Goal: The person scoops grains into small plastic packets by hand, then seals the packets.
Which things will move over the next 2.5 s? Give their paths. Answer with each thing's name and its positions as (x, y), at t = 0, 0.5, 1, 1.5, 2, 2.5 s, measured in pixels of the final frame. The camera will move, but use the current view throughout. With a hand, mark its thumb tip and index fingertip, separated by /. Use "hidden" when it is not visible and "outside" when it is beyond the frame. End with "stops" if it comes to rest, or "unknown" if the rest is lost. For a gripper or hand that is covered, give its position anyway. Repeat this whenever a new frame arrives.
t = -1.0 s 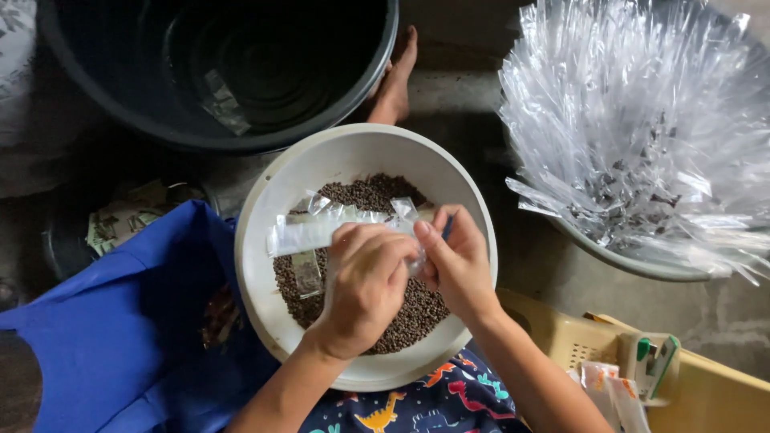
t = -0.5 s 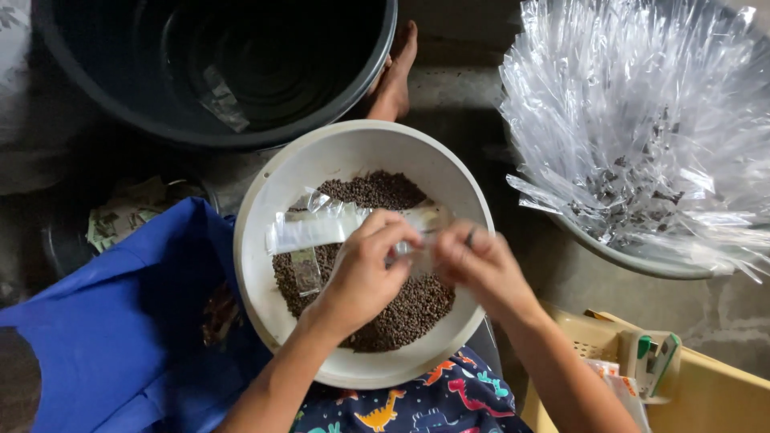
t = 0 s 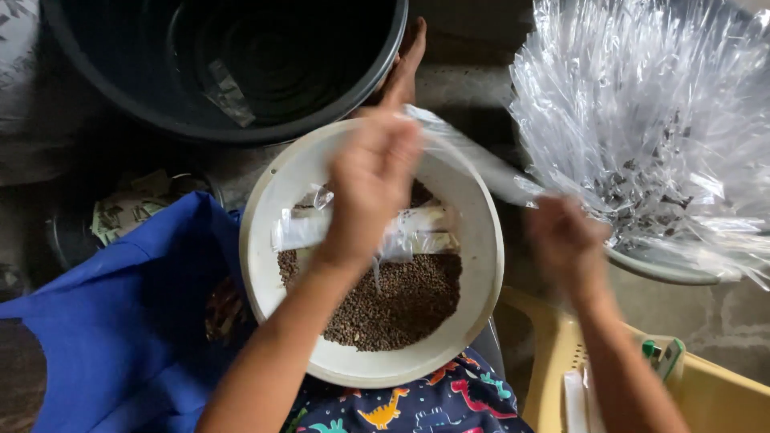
clear plastic packet: hidden hidden (313, 287) (411, 289) (405, 288) (401, 288)
small dark-handled scoop: (520, 223) (557, 207) (506, 228) (436, 257) hidden hidden
left hand: (420, 136)/(423, 135) (446, 228)/(455, 227) (378, 307)/(331, 288) (428, 308)/(404, 273) (460, 295)/(428, 212) (378, 247)/(398, 229)
right hand: (538, 212)/(536, 207) (588, 188)/(548, 200) (386, 248)/(379, 249) (451, 233)/(437, 240) (414, 281)/(417, 267) (442, 287)/(417, 278)

